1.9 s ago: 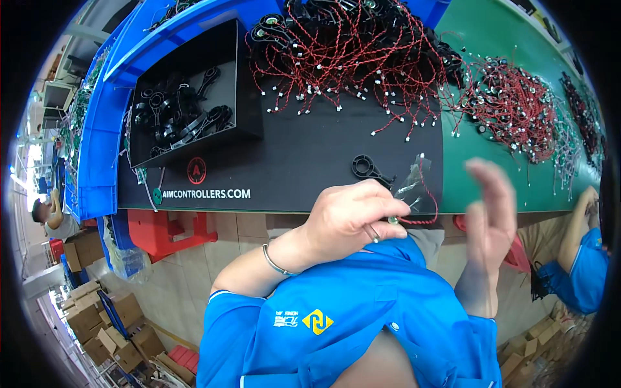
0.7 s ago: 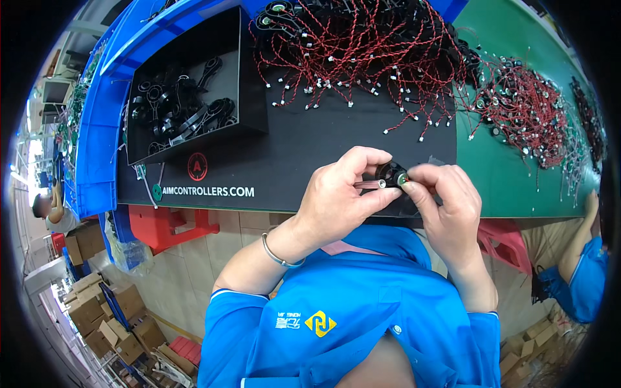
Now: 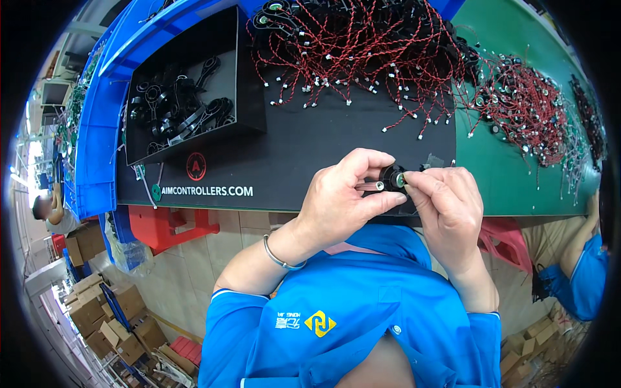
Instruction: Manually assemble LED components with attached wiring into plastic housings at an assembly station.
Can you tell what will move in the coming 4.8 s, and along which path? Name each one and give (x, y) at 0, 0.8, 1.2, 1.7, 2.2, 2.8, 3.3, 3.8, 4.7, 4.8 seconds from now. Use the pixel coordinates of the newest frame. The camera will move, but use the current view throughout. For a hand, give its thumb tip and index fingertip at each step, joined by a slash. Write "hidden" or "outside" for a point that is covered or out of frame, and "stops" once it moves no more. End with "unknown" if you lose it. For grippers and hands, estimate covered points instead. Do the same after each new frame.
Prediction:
metal rod tool: (369, 186) (339, 168) (343, 166) (296, 127) (311, 153) (336, 162) (253, 98) (193, 60) (263, 121) (272, 130)
black plastic housing: (391, 178) (387, 166) (387, 170) (373, 162) (376, 163) (383, 167) outside hidden hidden hidden
LED with red twisted wire: (400, 179) (391, 178) (390, 178) (370, 161) (375, 164) (379, 165) outside hidden hidden hidden
black plastic housing: hidden hidden hidden hidden hidden hidden hidden hidden (149, 56) (225, 140)
left hand: (397, 200)/(391, 160) (371, 178)/(371, 150) (376, 177)/(376, 156) (318, 118)/(340, 146) (323, 119)/(342, 172) (356, 134)/(356, 177) (252, 195)/(305, 218) (198, 72)/(190, 69) (122, 77)/(112, 67) (210, 154)/(178, 117)
right hand: (411, 188)/(414, 176) (427, 197)/(430, 183) (425, 185)/(427, 174) (395, 185)/(395, 162) (393, 184)/(392, 162) (394, 185)/(391, 161) outside (446, 3)/outside (526, 161)/(528, 151) (523, 158)/(525, 146)

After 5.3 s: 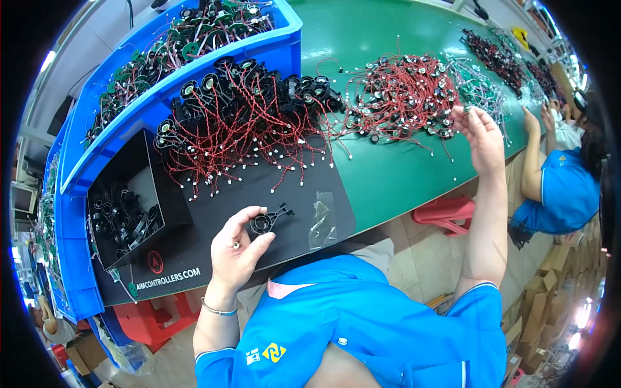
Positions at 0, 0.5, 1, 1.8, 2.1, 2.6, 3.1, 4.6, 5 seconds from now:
metal rod tool: (236, 243) (260, 230) (256, 242) (267, 261) (261, 272) (264, 266) (260, 266) (250, 237) (265, 230)
LED with red twisted wire: (465, 112) (390, 158) (283, 223) (284, 237) (287, 242) (292, 244) (291, 249) (299, 233) (283, 229)
left hand: (271, 237)/(258, 209) (267, 236)/(255, 213) (276, 242)/(260, 211) (286, 249)/(280, 232) (288, 253)/(277, 238) (290, 257)/(287, 240) (291, 261)/(286, 242) (267, 242)/(242, 216) (280, 235)/(270, 211)
right hand: (472, 110)/(463, 107) (520, 82)/(514, 79) (284, 217)/(280, 218) (295, 236)/(298, 234) (297, 244)/(299, 240) (301, 237)/(305, 235) (299, 249)/(298, 244) (304, 234)/(301, 231) (294, 227)/(291, 221)

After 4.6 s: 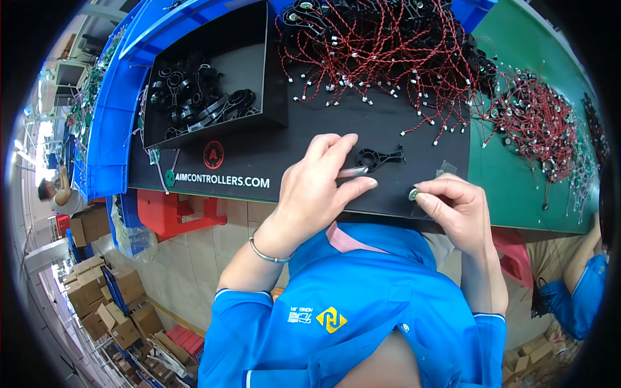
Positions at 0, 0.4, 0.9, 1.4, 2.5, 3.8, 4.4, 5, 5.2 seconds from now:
metal rod tool: (353, 172) (373, 171) (384, 176) (383, 174) (366, 148) (344, 146) (279, 197) (238, 73) (259, 76)
black plastic housing: (377, 158) (402, 168) (406, 172) (408, 173) (391, 165) (387, 160) outside hidden hidden
LED with red twisted wire: (413, 194) (404, 181) (407, 181) (405, 180) (394, 170) (386, 161) outside hidden hidden
left hand: (370, 186)/(355, 144) (388, 185)/(388, 153) (400, 193)/(399, 158) (409, 193)/(401, 161) (385, 173)/(382, 158) (364, 118)/(366, 164) (282, 169)/(328, 200) (239, 98)/(226, 89) (251, 105)/(237, 93)
right hand: (418, 197)/(415, 192) (415, 185)/(416, 178) (416, 184)/(419, 181) (417, 185)/(421, 180) (418, 187)/(414, 157) (400, 181)/(399, 158) outside (412, 16)/outside (474, 70)/(481, 27)

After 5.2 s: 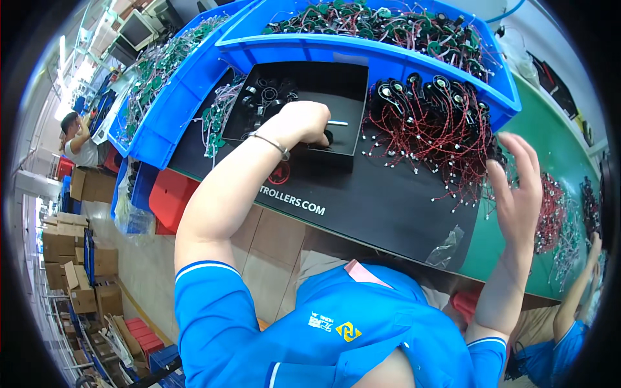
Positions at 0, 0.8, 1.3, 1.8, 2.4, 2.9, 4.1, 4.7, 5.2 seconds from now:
metal rod tool: (337, 123) (380, 192) (403, 206) (409, 221) (407, 226) (405, 222) (412, 222) (416, 248) (389, 248)
black plastic housing: (325, 138) (421, 214) (427, 235) (429, 234) (420, 225) (418, 224) (423, 223) stops
LED with red twisted wire: hidden hidden hidden hidden (502, 217) (505, 229) (593, 216) (447, 247) (422, 243)
left hand: (324, 144)/(314, 129) (412, 208)/(419, 183) (429, 218)/(426, 213) (423, 242)/(430, 221) (410, 239)/(416, 211) (409, 235)/(414, 210) (414, 235)/(418, 211) (430, 263)/(442, 230) (419, 252)/(424, 236)
right hand: (491, 164)/(502, 137) (423, 244)/(424, 214) (456, 236)/(434, 234) (452, 240)/(438, 232) (499, 233)/(506, 228) (502, 230)/(505, 230) (603, 216)/(598, 210) (449, 254)/(447, 228) (434, 250)/(429, 247)

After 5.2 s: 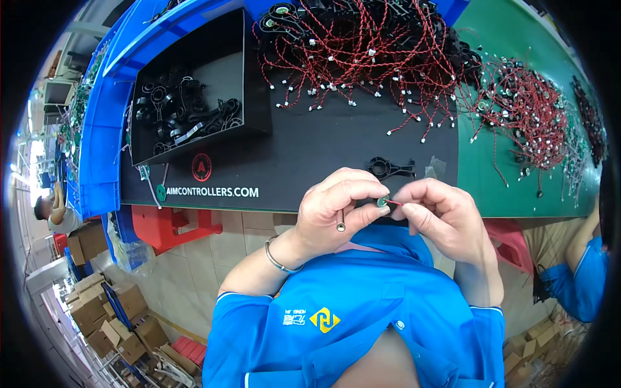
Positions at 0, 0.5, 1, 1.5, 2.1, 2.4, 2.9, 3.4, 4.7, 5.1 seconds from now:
metal rod tool: (341, 219) (347, 249) (380, 178) (381, 173) (384, 172) (378, 173) (361, 163) (360, 159) (336, 163) (348, 156)
black plastic housing: (388, 169) (388, 169) (393, 167) (398, 170) (404, 166) (402, 167) (394, 164) (391, 166) stops
LED with red twisted wire: (382, 203) (389, 231) (406, 180) (403, 175) (408, 173) (406, 175) (400, 172) (396, 171) (388, 170) (391, 170)
left hand: (385, 212)/(384, 190) (385, 241)/(389, 221) (376, 190)/(376, 156) (395, 189)/(393, 158) (396, 189)/(398, 149) (402, 189)/(399, 151) (384, 169)/(385, 148) (383, 166)/(381, 144) (346, 132)/(366, 182) (370, 132)/(370, 174)
right hand: (404, 207)/(397, 201) (396, 230)/(388, 223) (415, 185)/(416, 174) (416, 179)/(415, 169) (420, 175)/(424, 172) (416, 179)/(420, 176) (434, 178)/(438, 175) (423, 180)/(430, 177) (400, 179)/(402, 164) (404, 181)/(402, 162)

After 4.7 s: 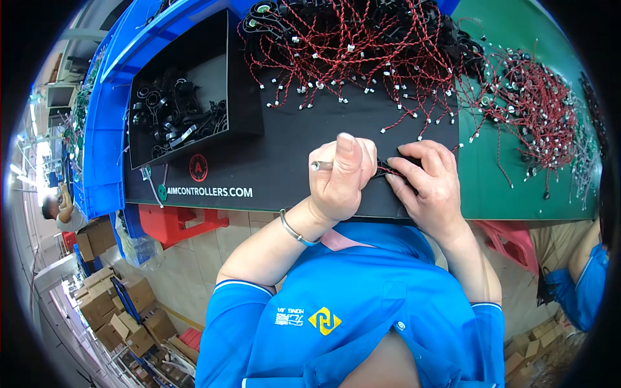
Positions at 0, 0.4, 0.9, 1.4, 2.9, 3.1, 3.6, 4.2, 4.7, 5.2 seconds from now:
metal rod tool: (321, 166) (336, 157) hidden hidden (363, 278) (360, 239) (363, 175) (361, 168) (367, 168) (370, 216)
black plastic housing: (383, 168) (386, 169) (499, 47) hidden hidden hidden hidden hidden hidden hidden
LED with red twisted wire: (382, 170) (384, 170) (500, 62) hidden hidden hidden hidden hidden hidden hidden
black plastic housing: hidden hidden hidden (175, 142) (385, 177) (402, 167) (378, 173) stops
LED with red twisted wire: hidden hidden hidden hidden hidden hidden hidden (572, 193) hidden (412, 215)
left hand: (329, 135)/(355, 184) (358, 133)/(362, 175) (276, 198)/(322, 221) (273, 192)/(276, 197) (368, 236)/(384, 227) (392, 214)/(394, 177) (371, 183)/(371, 152) (367, 181)/(366, 151) (373, 183)/(370, 152) (395, 228)/(411, 195)
right hand: (395, 178)/(397, 163) (400, 181)/(397, 161) (505, 78)/(519, 69) (472, 25)/(475, 7) (389, 181)/(362, 164) (404, 173)/(387, 174) (477, 174)/(474, 167) (572, 199)/(572, 191) unknown

